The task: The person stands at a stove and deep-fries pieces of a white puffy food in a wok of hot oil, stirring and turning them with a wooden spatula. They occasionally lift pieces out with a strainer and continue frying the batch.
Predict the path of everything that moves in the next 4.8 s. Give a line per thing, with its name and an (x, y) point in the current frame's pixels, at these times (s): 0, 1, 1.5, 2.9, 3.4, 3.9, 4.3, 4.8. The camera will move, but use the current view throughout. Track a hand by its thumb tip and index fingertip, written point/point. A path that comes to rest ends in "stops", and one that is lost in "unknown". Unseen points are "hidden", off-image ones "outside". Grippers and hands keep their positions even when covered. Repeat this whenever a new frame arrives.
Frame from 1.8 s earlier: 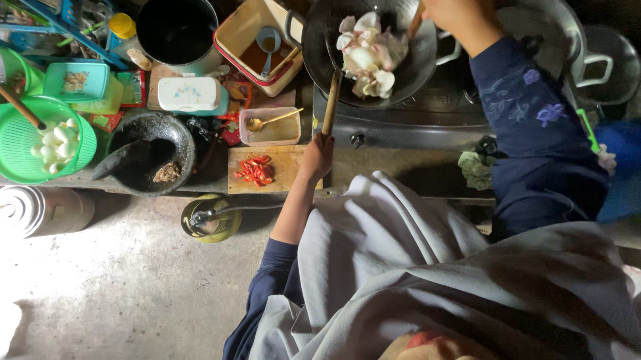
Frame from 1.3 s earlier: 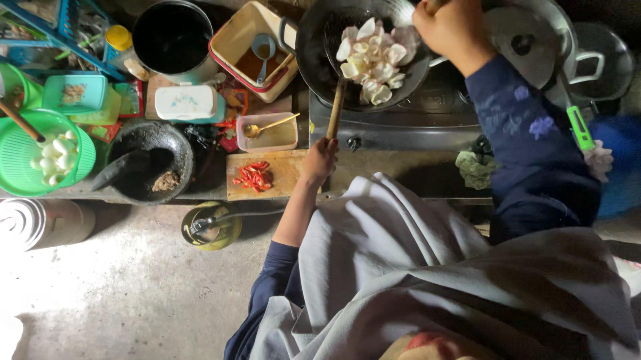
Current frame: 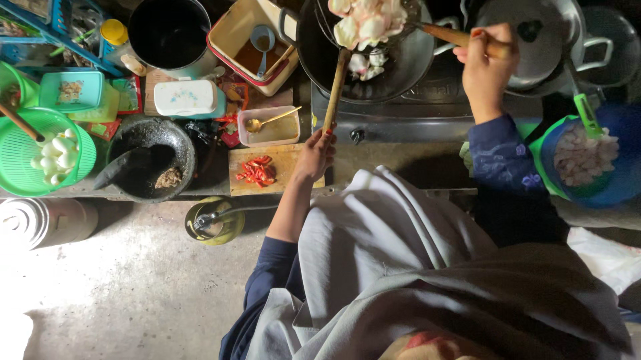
wire strainer with wooden handle: (342, 65) (317, 50) (310, 53) (318, 55) (314, 57) (310, 57) (309, 58) (320, 67)
metal ladle with wooden handle: (437, 32) (378, 91) (386, 97) (401, 73) (386, 76) (376, 97) (393, 96) (424, 35)
batch of pink-edged white crackers: (365, 20) (337, 20) (331, 22) (339, 24) (336, 25) (330, 28) (328, 27) (341, 27)
left hand: (328, 133)/(335, 126) (309, 126)/(315, 118) (304, 125)/(307, 126) (309, 131)/(315, 124) (306, 130)/(311, 127) (303, 130)/(308, 128) (303, 130)/(307, 129) (309, 136)/(315, 130)
right hand: (477, 30)/(476, 35) (418, 114)/(416, 109) (439, 97)/(430, 97) (432, 68)/(432, 69) (428, 77)/(427, 76) (410, 124)/(411, 120) (450, 101)/(444, 100) (437, 69)/(442, 67)

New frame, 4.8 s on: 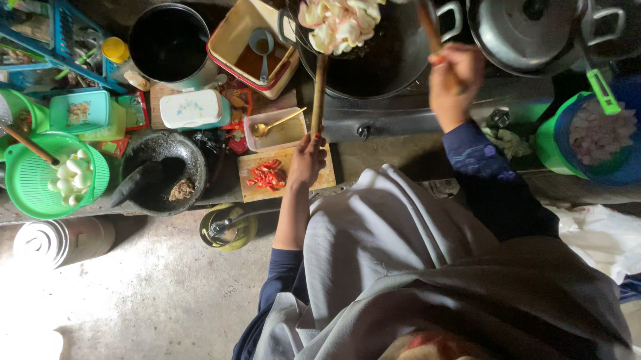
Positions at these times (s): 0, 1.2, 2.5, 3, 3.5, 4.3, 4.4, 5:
wire strainer with wooden handle: (322, 66) (340, 56) (285, 40) (299, 41) (305, 75) (316, 68) (315, 70) (315, 60)
metal ladle with wooden handle: (428, 24) (424, 35) (383, 83) stops
batch of pink-edged white crackers: (340, 23) (363, 14) outside outside (320, 11) (324, 31) (323, 34) (323, 24)
left hand: (317, 136)/(322, 129) (330, 128)/(336, 124) (265, 119)/(260, 123) (271, 126)/(274, 124) (297, 155)/(306, 143) (322, 142)/(327, 133) (322, 141)/(328, 132) (318, 135)/(323, 127)
right hand: (444, 58)/(448, 55) (448, 61)/(452, 57) (387, 124)/(396, 99) (453, 179)/(464, 166) unknown

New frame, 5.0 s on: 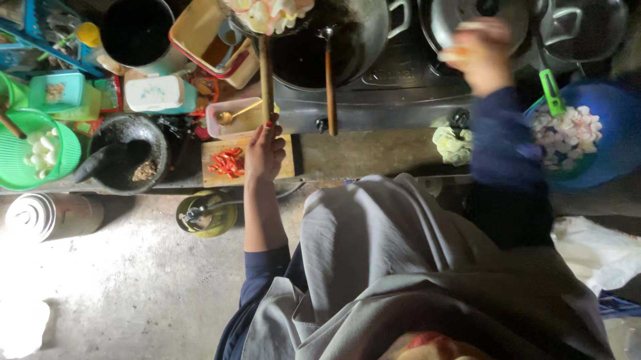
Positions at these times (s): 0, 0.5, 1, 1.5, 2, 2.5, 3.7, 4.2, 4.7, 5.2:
wire strainer with wooden handle: (265, 50) (266, 53) (267, 46) (223, 43) (194, 57) (185, 51) (197, 68) (201, 70) stops
metal ladle with wooden handle: (330, 74) (330, 74) (332, 73) (367, 58) (348, 63) (350, 62) (351, 58) (349, 71) (349, 71) (378, 48)
batch of pink-edged white crackers: (270, 14) (281, 16) (282, 11) (220, 12) (189, 27) hidden (190, 30) (191, 38) (191, 24) (195, 22)
handful of pink-edged white crackers: (463, 48) (331, 49) (331, 49) (331, 49) (309, 45) (308, 44) (294, 46) stops
left hand: (269, 124)/(276, 116) (266, 126)/(273, 121) (263, 122)/(270, 120) (233, 125)/(239, 117) (210, 120)/(217, 113) (203, 103)/(209, 103) (216, 110)/(222, 105) (218, 110)/(225, 105) (217, 115)/(224, 112) (219, 115)/(226, 110)
right hand: (449, 38)/(463, 21) (347, 16)/(354, 6) (342, 118)/(329, 104) (377, 78)/(381, 72) (364, 73)/(366, 70) (368, 68)/(374, 62) (359, 67)/(363, 63) (316, 102)/(323, 119) (335, 92)/(347, 107) (380, 71)/(384, 64)

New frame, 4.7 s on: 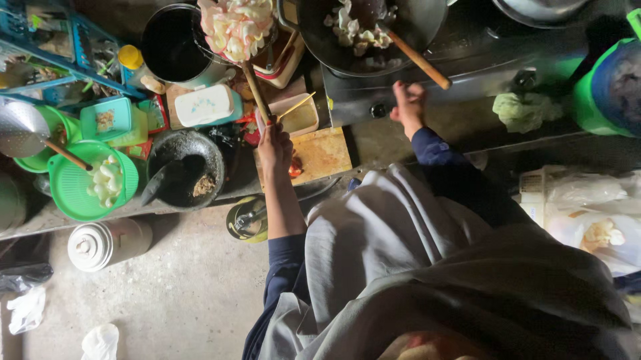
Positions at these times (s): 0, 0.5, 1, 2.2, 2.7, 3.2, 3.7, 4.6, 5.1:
wire strainer with wooden handle: (248, 70) (251, 71) (261, 74) (244, 72) stops
metal ladle with wooden handle: (404, 48) (445, 17) (400, 36) (406, 44) (394, 40) (392, 38) (392, 24) (400, 45) (393, 45)
handful of pink-edged white crackers: (359, 28) (359, 28) (353, 25) (359, 20) (359, 20) (378, 11) (373, 16) (370, 16) (362, 15)
right hand: (391, 74)/(402, 88) (448, 42)/(453, 33) (422, 57)/(426, 50) (429, 45)/(432, 43) (405, 69)/(408, 63) (394, 80)/(397, 71) (391, 76)/(392, 65) (405, 81)/(407, 74) (404, 83)/(406, 75)

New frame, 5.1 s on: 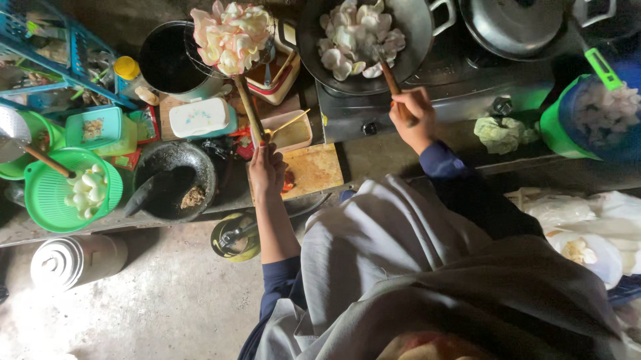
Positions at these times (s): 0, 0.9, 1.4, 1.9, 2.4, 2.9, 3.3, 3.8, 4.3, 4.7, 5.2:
metal ladle with wooden handle: (386, 68) (392, 63) (375, 61) (390, 57) (400, 44) (412, 48) (402, 53) (376, 48) (367, 40) (406, 23) (386, 39)
handful of pink-edged white crackers: (360, 39) (356, 37) (354, 51) (348, 48) (350, 52) (357, 45) (350, 48) (354, 51) (362, 47) (364, 46) (362, 53)
right hand: (395, 103)/(397, 96) (395, 98)/(398, 90) (386, 101)/(386, 90) (399, 89)/(401, 83) (406, 77)/(408, 72) (418, 78)/(419, 75) (410, 80)/(411, 76) (397, 69)/(400, 64) (389, 60)/(391, 58) (408, 58)/(411, 51) (393, 75)/(394, 69)

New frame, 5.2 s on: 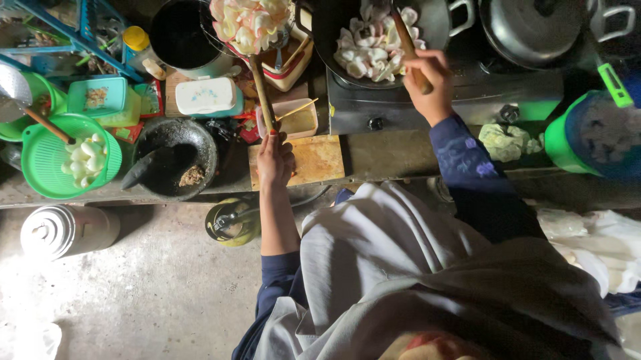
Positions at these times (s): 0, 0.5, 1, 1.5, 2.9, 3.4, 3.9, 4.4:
metal ladle with wooden handle: (403, 33) (408, 40) (401, 50) (389, 53) (441, 57) (441, 41) (394, 42) (394, 53)
handful of pink-edged white crackers: (377, 45) (379, 49) (385, 40) (393, 35) (380, 31) (375, 32) (363, 41) (380, 37)
right hand: (406, 71)/(408, 65) (426, 78)/(430, 72) (421, 81)/(425, 77) (407, 82)/(411, 77) (447, 98)/(451, 92) (437, 83)/(442, 77) (416, 78)/(420, 74) (414, 81)/(418, 77)

